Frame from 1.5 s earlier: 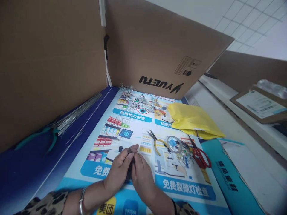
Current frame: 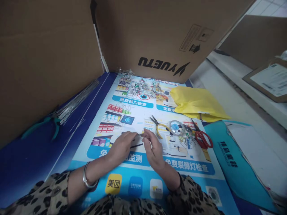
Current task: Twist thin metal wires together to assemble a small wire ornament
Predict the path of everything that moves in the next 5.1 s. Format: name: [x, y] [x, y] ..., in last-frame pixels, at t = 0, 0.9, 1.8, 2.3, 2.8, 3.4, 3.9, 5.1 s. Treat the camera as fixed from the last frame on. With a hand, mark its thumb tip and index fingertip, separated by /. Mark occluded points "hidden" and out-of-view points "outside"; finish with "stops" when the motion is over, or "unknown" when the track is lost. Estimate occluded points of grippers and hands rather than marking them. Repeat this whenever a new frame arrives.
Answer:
bundle of short thin wires: [141, 135] [142, 138] [129, 148] [133, 149] [132, 146] [136, 146] [135, 150] [135, 150]
small wire ornament: hidden hidden [129, 132] [128, 134] [130, 136] [138, 141] [140, 134] [141, 121]
left hand: [131, 140]/[139, 136] [141, 144]/[140, 141] [127, 131]/[128, 131] [125, 133]/[127, 133] [127, 135]/[129, 136] [134, 145]/[137, 143] [137, 138]/[136, 138] [135, 122]/[139, 122]
right hand: [145, 140]/[144, 130] [142, 141]/[138, 144] [136, 150]/[134, 148] [135, 154]/[137, 147] [138, 148]/[138, 151] [141, 144]/[139, 148] [144, 137]/[142, 138] [146, 122]/[143, 123]

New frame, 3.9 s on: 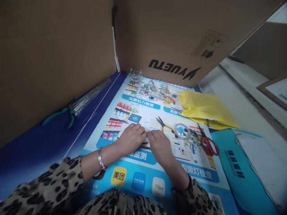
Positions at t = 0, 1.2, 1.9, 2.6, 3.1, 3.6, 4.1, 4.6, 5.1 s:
small wire ornament: [147, 132] [148, 120] stops
left hand: [143, 136]/[142, 136] [142, 120]/[145, 121] [144, 124]/[143, 126] [142, 124]/[143, 125] [142, 122]/[144, 124] [143, 120]/[146, 122] [143, 121]/[146, 122] [146, 121]/[144, 123] [149, 121]/[146, 122]
right hand: [150, 136]/[148, 136] [152, 122]/[150, 122] [149, 124]/[148, 124] [150, 125]/[147, 124] [152, 123]/[148, 123] [151, 123]/[149, 122] [149, 123]/[148, 121] stops

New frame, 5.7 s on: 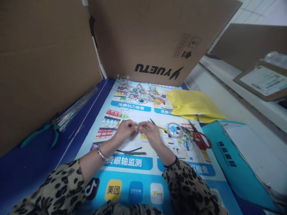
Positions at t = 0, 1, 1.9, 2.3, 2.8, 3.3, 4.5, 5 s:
small wire ornament: [138, 127] [138, 127] [138, 126] [138, 126] [138, 125] [138, 123] [138, 125] [145, 129]
left hand: [139, 127]/[136, 128] [139, 128]/[136, 129] [138, 125]/[137, 127] [136, 126]/[136, 128] [137, 125]/[136, 128] [135, 121]/[136, 121] [136, 121]/[137, 123] [141, 130]/[143, 131]
right hand: [139, 128]/[139, 124] [139, 129]/[139, 125] [139, 128]/[139, 124] [138, 128]/[138, 126] [139, 129]/[138, 126] [145, 124]/[145, 120] [140, 151]/[141, 152] [149, 130]/[145, 132]

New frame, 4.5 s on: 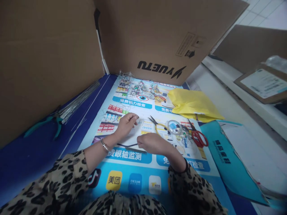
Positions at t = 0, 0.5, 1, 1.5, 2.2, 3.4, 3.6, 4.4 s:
small wire ornament: [139, 121] [146, 125] [143, 124] [143, 125] [143, 125] [141, 123] stops
left hand: [137, 117]/[138, 119] [142, 126]/[144, 127] [140, 127]/[140, 129] [139, 127]/[139, 130] [137, 126]/[138, 129] [137, 124]/[140, 124] stops
right hand: [141, 145]/[141, 147] [149, 126]/[146, 129] [148, 127]/[145, 129] [146, 128]/[145, 129] [148, 128]/[144, 128] [145, 127]/[142, 125] [144, 127]/[142, 125] [142, 125]/[142, 122]

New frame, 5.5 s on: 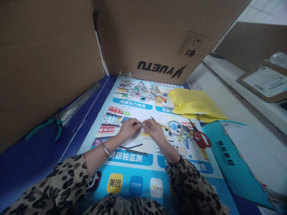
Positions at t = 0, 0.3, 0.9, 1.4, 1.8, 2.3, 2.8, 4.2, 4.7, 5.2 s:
right hand: [144, 126]/[143, 123] [144, 128]/[144, 126] [138, 155]/[136, 154] [140, 156]/[139, 159] [136, 157]/[136, 157] [137, 150]/[136, 154] [135, 148]/[137, 148] [145, 129]/[143, 130] stops

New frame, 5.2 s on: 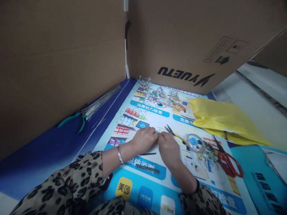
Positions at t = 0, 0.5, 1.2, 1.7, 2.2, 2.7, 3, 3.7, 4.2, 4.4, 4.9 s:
left hand: [155, 137]/[154, 138] [154, 138]/[154, 138] [153, 134]/[156, 136] [154, 134]/[157, 136] [157, 134]/[155, 136] [157, 134]/[155, 134] [157, 134]/[156, 135] [155, 128]/[155, 126] [155, 129]/[156, 128] [157, 131]/[158, 132] [156, 134]/[159, 134]
right hand: [161, 138]/[158, 135] [163, 137]/[157, 137] [165, 140]/[159, 137] [162, 139]/[159, 136] [161, 138]/[159, 134] [159, 138]/[158, 134] [161, 138]/[160, 133] [164, 129]/[164, 125] [147, 188]/[151, 167] [149, 175]/[151, 167] [153, 169]/[155, 170]

